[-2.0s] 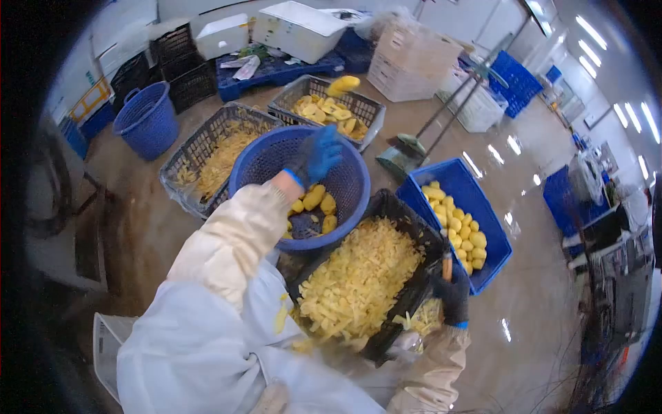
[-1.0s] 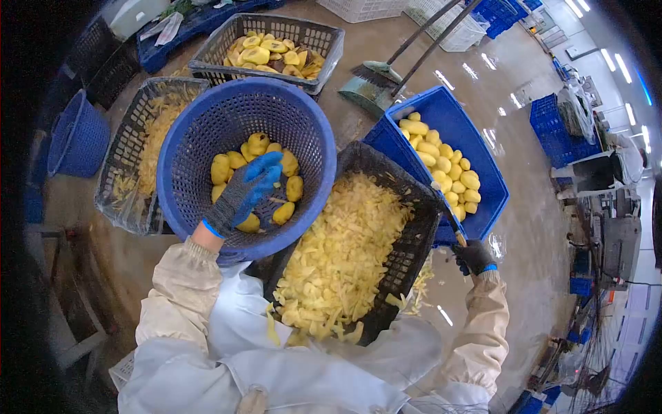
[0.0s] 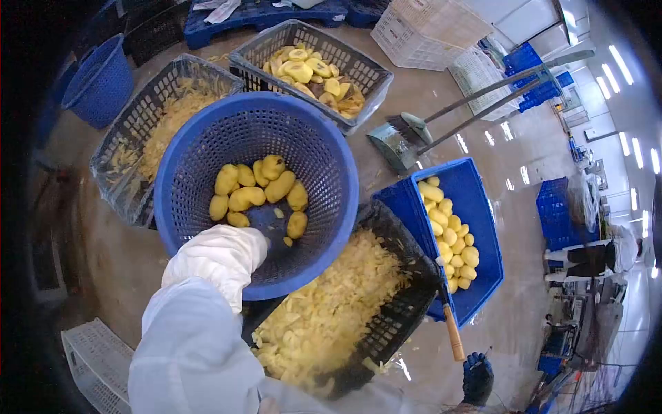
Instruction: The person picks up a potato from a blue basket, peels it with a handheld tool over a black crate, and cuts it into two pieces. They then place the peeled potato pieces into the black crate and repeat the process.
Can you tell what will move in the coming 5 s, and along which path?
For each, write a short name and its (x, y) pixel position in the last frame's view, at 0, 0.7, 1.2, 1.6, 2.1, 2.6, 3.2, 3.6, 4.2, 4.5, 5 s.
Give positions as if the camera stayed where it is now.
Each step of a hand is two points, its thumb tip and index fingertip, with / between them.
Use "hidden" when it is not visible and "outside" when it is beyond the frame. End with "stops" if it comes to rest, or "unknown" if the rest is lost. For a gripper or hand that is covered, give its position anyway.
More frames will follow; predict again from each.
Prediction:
metal peeler: hidden (418, 373) (410, 385) (415, 352) (448, 341) (404, 373) (390, 362) (424, 361) (437, 350) (385, 370) (429, 354)
medium yellow potato: hidden (361, 362) (386, 373) (375, 363) (383, 389) (378, 370) (366, 343) (371, 350) (377, 377) (371, 358) (369, 380)
left hand: (282, 241)/(280, 234) (372, 366)/(389, 348) (409, 389)/(426, 350) (389, 354)/(403, 344) (392, 381)/(402, 381) (388, 356)/(413, 357) (371, 327)/(388, 327) (373, 330)/(393, 338) (386, 365)/(400, 360) (379, 339)/(394, 348) (379, 363)/(390, 376)
right hand: (480, 363)/(479, 358) (413, 388)/(400, 384) (403, 408)/(402, 388) (422, 366)/(429, 352) (455, 340)/(451, 334) (425, 373)/(421, 363) (397, 377)/(399, 366) (425, 364)/(424, 361) (441, 343)/(440, 338) (394, 376)/(396, 372) (437, 348)/(436, 343)

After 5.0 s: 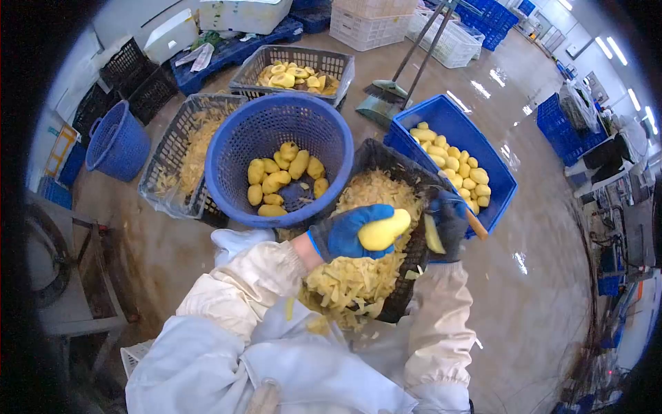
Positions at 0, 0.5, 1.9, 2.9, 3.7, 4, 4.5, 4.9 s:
metal peeler: (430, 206) (428, 201) (390, 205) (391, 204) (384, 205) (377, 214) (431, 201) (389, 209)
medium yellow potato: (384, 230) (384, 215) (379, 210) stops
left hand: (383, 207)/(400, 224) (383, 197)/(400, 205) (378, 188)/(393, 196) (375, 191)/(390, 198) (368, 186)/(386, 193) (370, 180)/(390, 191) (375, 187)/(396, 199) (372, 180)/(395, 193)
right hand: (432, 196)/(432, 195) (433, 195)/(436, 197) (394, 211)/(398, 208) (402, 210)/(403, 209) (400, 207)/(399, 209) (389, 213)/(390, 215) (429, 202)/(432, 201) (397, 216)/(399, 213)

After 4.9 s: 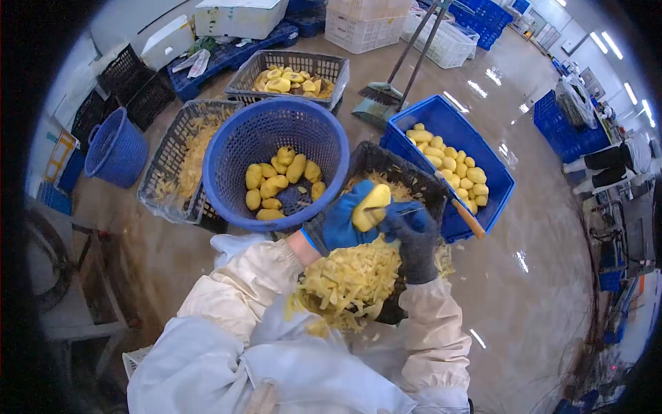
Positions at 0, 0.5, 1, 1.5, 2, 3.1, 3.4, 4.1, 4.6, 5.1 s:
metal peeler: (383, 210) (426, 197) (435, 201) (429, 200) (437, 197) (440, 204) (417, 206) (442, 204) (445, 202) (427, 205)
medium yellow potato: (371, 207) (379, 217) (384, 222) (372, 218) (373, 218) (381, 214) (383, 202) (394, 220) (392, 219) (376, 200)
left hand: (366, 182)/(389, 194) (380, 198)/(395, 208) (388, 210)/(397, 199) (386, 229)/(399, 192) (372, 189)/(392, 204) (390, 234)/(401, 187) (381, 195)/(386, 176) (396, 224)/(412, 204) (397, 227)/(407, 197) (367, 182)/(402, 197)
right hand: (391, 217)/(394, 213) (439, 197)/(434, 200) (438, 199)/(432, 201) (434, 203)/(431, 203) (442, 197)/(438, 198) (453, 197)/(446, 199) (431, 202)/(427, 205) (439, 204)/(440, 196) (442, 204)/(440, 195) (451, 198)/(443, 202)

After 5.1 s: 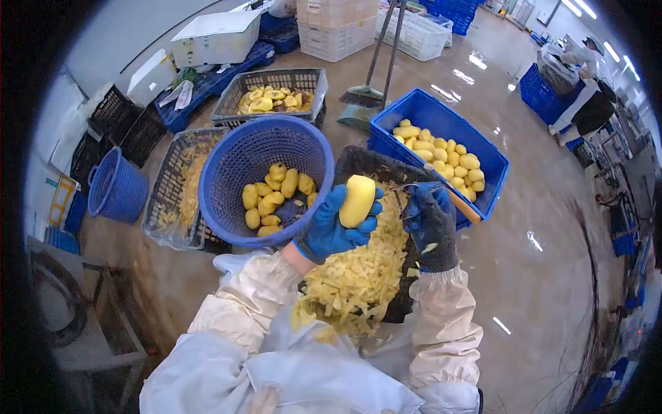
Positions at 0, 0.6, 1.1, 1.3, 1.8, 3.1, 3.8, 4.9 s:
metal peeler: (403, 197) (410, 207) (430, 203) (425, 202) (401, 182) (359, 208) (399, 190) (399, 186)
medium yellow potato: (357, 201) (355, 211) (436, 144) (421, 141) hidden hidden hidden hidden
large long yellow potato: (269, 231) (269, 231) (269, 231) (269, 231) (277, 232) (299, 178) (349, 237) (341, 215)
left hand: (340, 184)/(380, 194) (347, 184)/(386, 206) (342, 126)/(373, 130) (278, 141)/(282, 134) (282, 227)/(281, 223) (292, 154)/(321, 150) (355, 212)/(373, 210) (344, 189)/(375, 201)
right hand: (427, 186)/(420, 191) (429, 192)/(421, 196) (449, 193)/(446, 187) (437, 192)/(436, 190) (409, 188)/(410, 181) (373, 199)/(372, 196) (397, 190)/(396, 189) (415, 186)/(414, 186)

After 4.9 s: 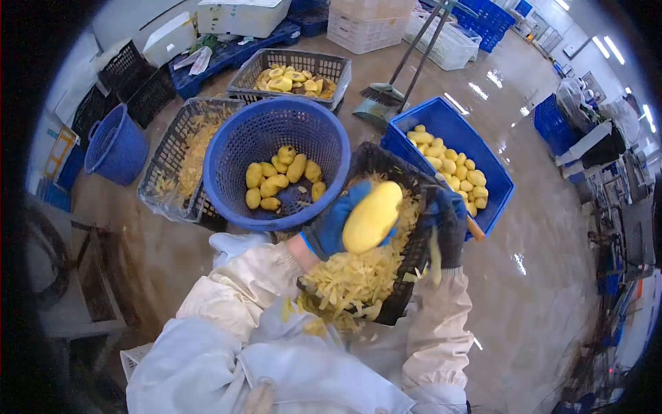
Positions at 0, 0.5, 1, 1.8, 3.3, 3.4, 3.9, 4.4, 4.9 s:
wooden-handled knife: (469, 221) (469, 221) (469, 221) (469, 221) (469, 221) (469, 221) (454, 205) (426, 202) (459, 184)
metal peeler: (426, 197) (414, 205) (360, 224) (406, 212) (447, 202) (466, 210) (420, 297) hidden hidden
large long yellow potato: (372, 217) (370, 214) (367, 203) (373, 213) (381, 235) (372, 211) (354, 191) (359, 177) (399, 233)
left hand: (370, 189)/(398, 206) (363, 184)/(390, 198) (362, 180)/(385, 191) (374, 188)/(395, 201) (379, 205)/(403, 220) (362, 180)/(390, 194) (351, 167)/(367, 171) (330, 145)/(351, 144) (402, 215)/(420, 203)
right hand: (437, 198)/(435, 197) (423, 202)/(419, 203) (380, 221)/(382, 217) (418, 205)/(418, 207) (455, 195)/(452, 193) (473, 200)/(472, 193) (461, 221)/(470, 221) (398, 216)/(392, 212) (429, 204)/(427, 196)

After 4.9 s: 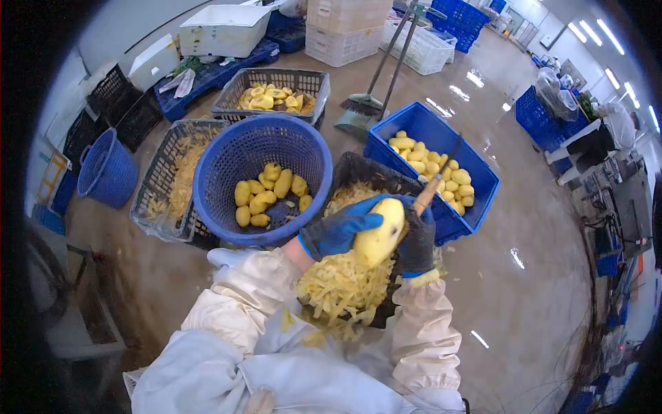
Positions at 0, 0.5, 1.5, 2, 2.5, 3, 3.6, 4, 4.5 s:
wooden-handled knife: (435, 181) (372, 225) (354, 215) (353, 202) (360, 210) (365, 220) (362, 225) (356, 222) (378, 225)
large long yellow potato: (380, 233) (335, 178) (347, 185) (351, 196) (355, 198) (358, 201) (361, 205) (339, 183) (356, 199)
left hand: (380, 215)/(398, 203) (318, 156)/(333, 154) (330, 160)/(343, 160) (335, 173)/(348, 172) (339, 173)/(352, 172) (353, 180)/(361, 177) (346, 183)/(362, 179) (320, 165)/(332, 158) (348, 181)/(355, 175)
right hand: (408, 203)/(407, 196) (367, 234)/(368, 224) (343, 224)/(344, 235) (338, 222)/(341, 211) (341, 192)/(344, 174) (361, 228)/(364, 214) (355, 217)/(357, 213) (364, 239)/(375, 239) (367, 218)/(382, 197)

